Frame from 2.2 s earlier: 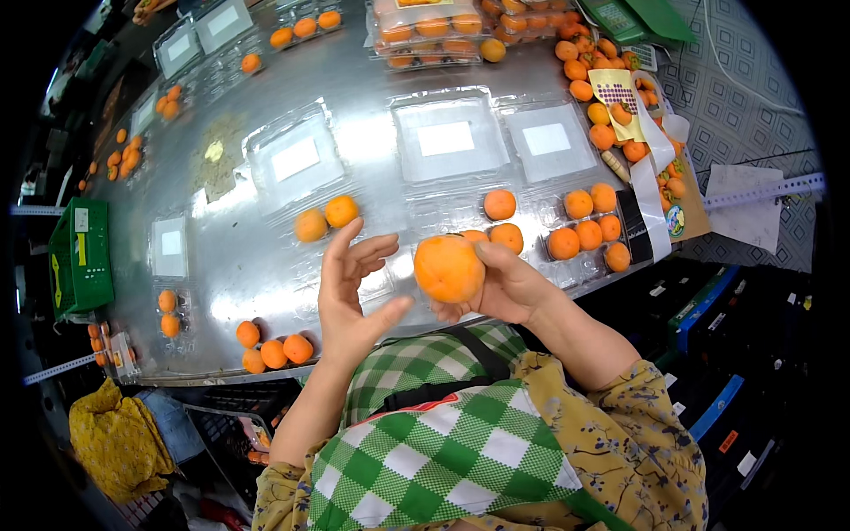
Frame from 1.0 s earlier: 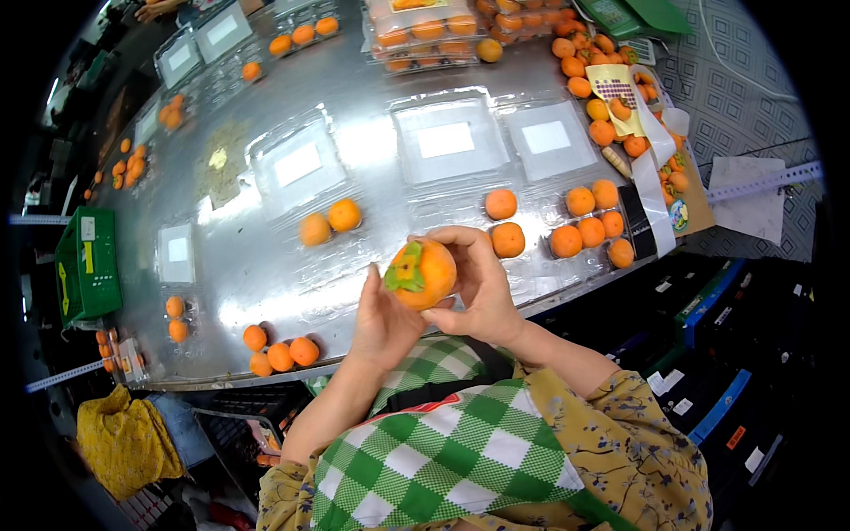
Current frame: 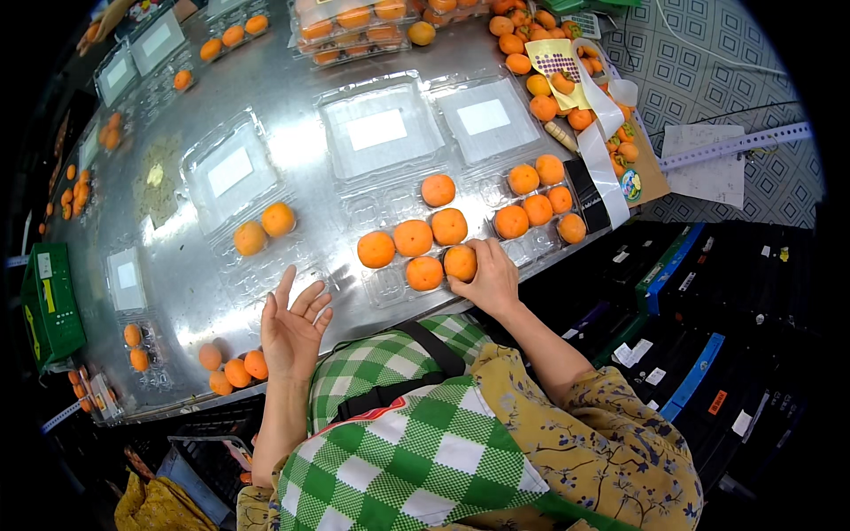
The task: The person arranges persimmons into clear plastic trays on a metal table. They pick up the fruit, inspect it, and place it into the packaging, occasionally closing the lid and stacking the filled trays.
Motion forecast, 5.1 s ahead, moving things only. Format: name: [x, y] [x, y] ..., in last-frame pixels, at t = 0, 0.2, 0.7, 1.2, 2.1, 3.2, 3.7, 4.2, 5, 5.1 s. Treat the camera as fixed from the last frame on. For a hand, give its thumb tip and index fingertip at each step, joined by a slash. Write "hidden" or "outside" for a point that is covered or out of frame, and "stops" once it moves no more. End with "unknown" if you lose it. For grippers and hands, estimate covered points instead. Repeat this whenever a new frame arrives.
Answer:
yellow-orange persimmon: [278, 219] [278, 219] [278, 219] [278, 219] [336, 253] [364, 289] [360, 287] [362, 274] [293, 301] [289, 304]
left hand: [268, 294]/[295, 268] [268, 293]/[295, 269] [263, 293]/[287, 268] [254, 271]/[253, 248] [342, 286]/[254, 210] [381, 318]/[298, 240] [375, 313]/[302, 239] [347, 319]/[286, 236] [313, 318]/[234, 280] [310, 321]/[230, 283]
right hand: [456, 277]/[470, 248] [458, 281]/[469, 247] [464, 281]/[467, 246] [469, 283]/[470, 251] [401, 252]/[368, 256] [385, 261]/[348, 258] [377, 311]/[349, 263] [371, 307]/[355, 241] [308, 310]/[288, 271] [301, 293]/[288, 273]

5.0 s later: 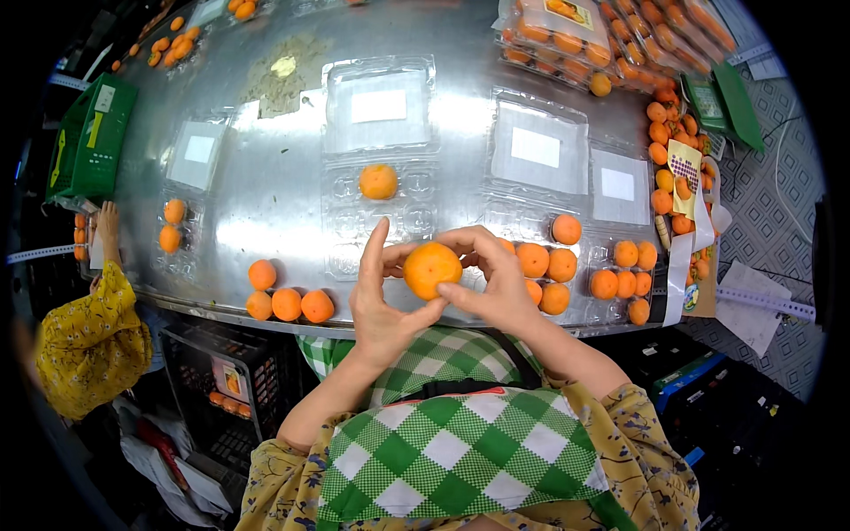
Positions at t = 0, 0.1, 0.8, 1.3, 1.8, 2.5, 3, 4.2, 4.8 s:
yellow-orange persimmon: [432, 271] [425, 271] [392, 263] [340, 249] [342, 243] [362, 260] [342, 266] [389, 260] [388, 270]
yellow-orange persimmon: [379, 182] [379, 182] [379, 182] [375, 182] [383, 182] [473, 220] [392, 215] [385, 220] [385, 220]
left hand: [442, 296]/[378, 220] [441, 297]/[368, 221] [411, 290]/[343, 228] [363, 272]/[290, 232] [352, 261]/[297, 228] [356, 272]/[324, 232] [330, 277]/[314, 246] [400, 288]/[351, 243] [365, 280]/[381, 250]
right hand: [445, 287]/[440, 240] [447, 268]/[436, 241] [436, 223]/[422, 215] [389, 207]/[382, 167] [392, 200]/[385, 162] [506, 195]/[445, 246] [399, 238]/[398, 198] [393, 294]/[396, 231] [407, 300]/[389, 241]

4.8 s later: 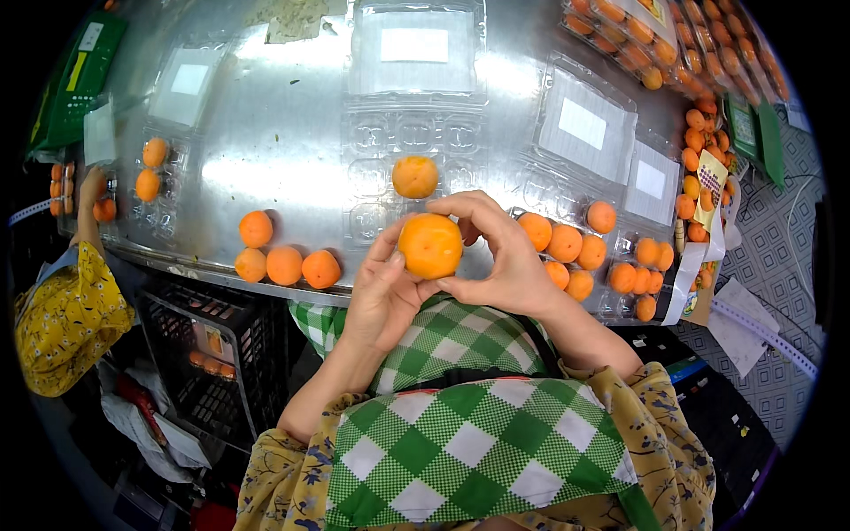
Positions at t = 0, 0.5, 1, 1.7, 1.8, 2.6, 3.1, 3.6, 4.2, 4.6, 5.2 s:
yellow-orange persimmon: [430, 246] [425, 256] [427, 262] [425, 233] [432, 224] [419, 134] stops
orange persimmon: [256, 228] [256, 228] [256, 228] [256, 228] [256, 228] [257, 227] [301, 185] [367, 133] stops
orange persimmon: [251, 264] [251, 264] [251, 264] [251, 264] [251, 264] [251, 264] [251, 264] [251, 264] [253, 265] [242, 260] [356, 186]
orange persimmon: [321, 268] [321, 268] [321, 268] [321, 268] [321, 268] [321, 268] [321, 268] [321, 268] [321, 271] [458, 175] [462, 134]
left hand: [398, 252]/[414, 215] [391, 260]/[417, 221] [392, 259]/[422, 225] [386, 247]/[394, 216] [353, 244]/[343, 207] [269, 234]/[247, 213] [317, 204]/[277, 162] [386, 145]/[353, 109] [261, 289]/[239, 258] [254, 268]/[228, 248] [366, 206]/[348, 167]
right hand: [447, 282]/[436, 210] [444, 267]/[431, 225] [449, 244]/[442, 231] [431, 266]/[422, 200] [437, 258]/[430, 194] [427, 157]/[425, 113] [427, 147]/[423, 108] [430, 194]/[426, 154] [341, 279]/[320, 251] [451, 206]/[458, 155] [466, 154]/[471, 111]

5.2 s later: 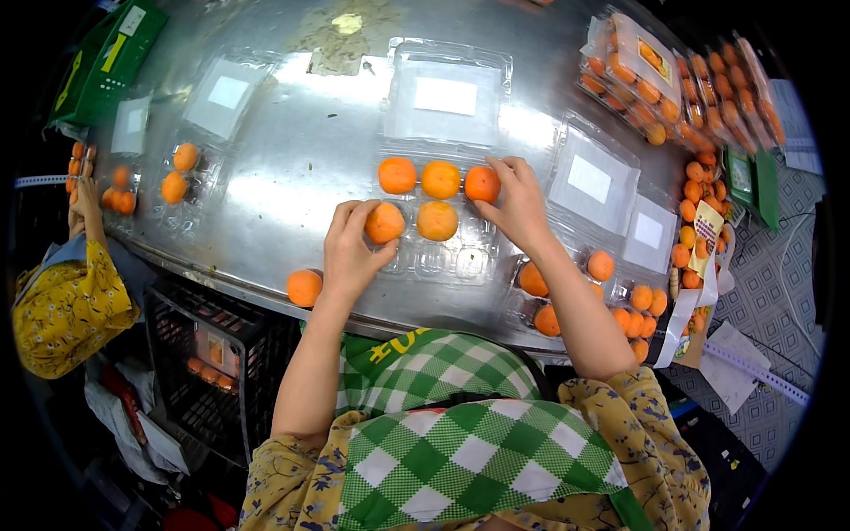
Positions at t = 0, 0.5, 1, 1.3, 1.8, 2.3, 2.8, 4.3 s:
yellow-orange persimmon: [441, 179] [441, 179] [441, 179] [441, 179] [441, 179] [441, 179] [441, 179] [461, 239]
orange persimmon: [304, 287] [304, 287] [304, 287] [304, 287] [305, 287] [341, 277] [401, 266] hidden
left hand: [389, 242]/[377, 205] [401, 235]/[388, 199] [395, 240]/[388, 194] [381, 248]/[368, 202] [318, 304]/[290, 277] [357, 298]/[308, 248] [416, 288]/[380, 233] [433, 258]/[432, 220]
right hand: [483, 202]/[491, 164] [481, 255]/[485, 226] [475, 260]/[478, 231] [476, 262]/[480, 235] [479, 268]/[482, 242] [485, 273]/[487, 248] [487, 260]/[491, 236] [462, 263]/[459, 206]

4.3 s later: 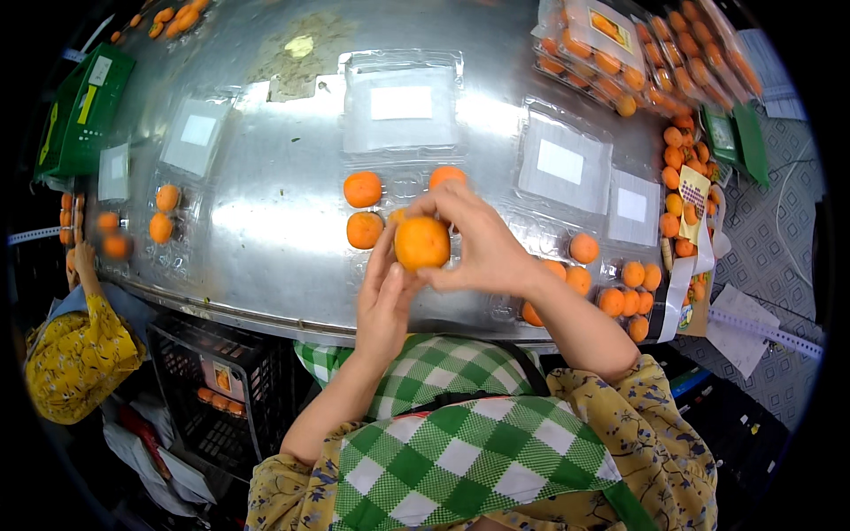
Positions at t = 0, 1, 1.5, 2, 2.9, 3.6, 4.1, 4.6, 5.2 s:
yellow-orange persimmon: [421, 243] [518, 319] [570, 323] [626, 285] [619, 271] stops
orange persimmon: [578, 280] [578, 280] [578, 280] [578, 280] [578, 280] [578, 280] [578, 280] [554, 266] [566, 271]
clear plastic clamshell tray: [404, 162] [404, 162] [404, 162] [404, 162] [404, 162] [378, 155] [317, 170] [335, 173] [335, 173]
clear plastic clamshell tray: [554, 218] [554, 218] [554, 218] [554, 218] [554, 218] [554, 218] [525, 202] stops
left hand: [397, 265]/[395, 228] [477, 296]/[522, 295] [539, 336]/[527, 278] [468, 312]/[473, 284] [390, 286]/[396, 267] [325, 264]/[323, 253] [257, 262]/[259, 262] [303, 264]/[279, 238] [518, 284]/[511, 259]
right hand: [425, 267]/[414, 211] [537, 354]/[554, 295] [554, 346]/[583, 299] [615, 292]/[636, 280] [580, 288]/[593, 275] [574, 282]/[581, 261] [560, 273]/[571, 251] [540, 284]/[563, 255] [548, 287]/[571, 261]

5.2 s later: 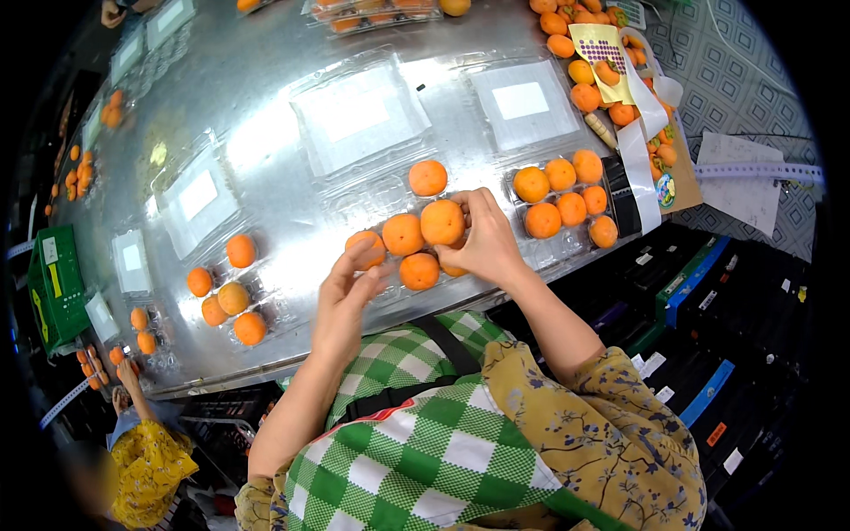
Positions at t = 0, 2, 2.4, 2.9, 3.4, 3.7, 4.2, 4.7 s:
orange persimmon: [442, 222] [403, 276] [399, 279] [358, 271] [327, 307] [330, 314] [334, 323] [341, 324]
left hand: [376, 268]/[372, 241] [376, 278]/[391, 240] [371, 276]/[392, 238] [325, 280]/[351, 241] [305, 299]/[335, 271] [315, 302]/[348, 270] [325, 306]/[354, 268] [330, 309]/[358, 268]
right hand: [443, 244]/[456, 203] [430, 261]/[423, 240] [437, 265]/[423, 240] [468, 235]/[455, 209] [419, 265]/[418, 235] [391, 298]/[376, 270] [382, 308]/[370, 274] [390, 307]/[371, 276]

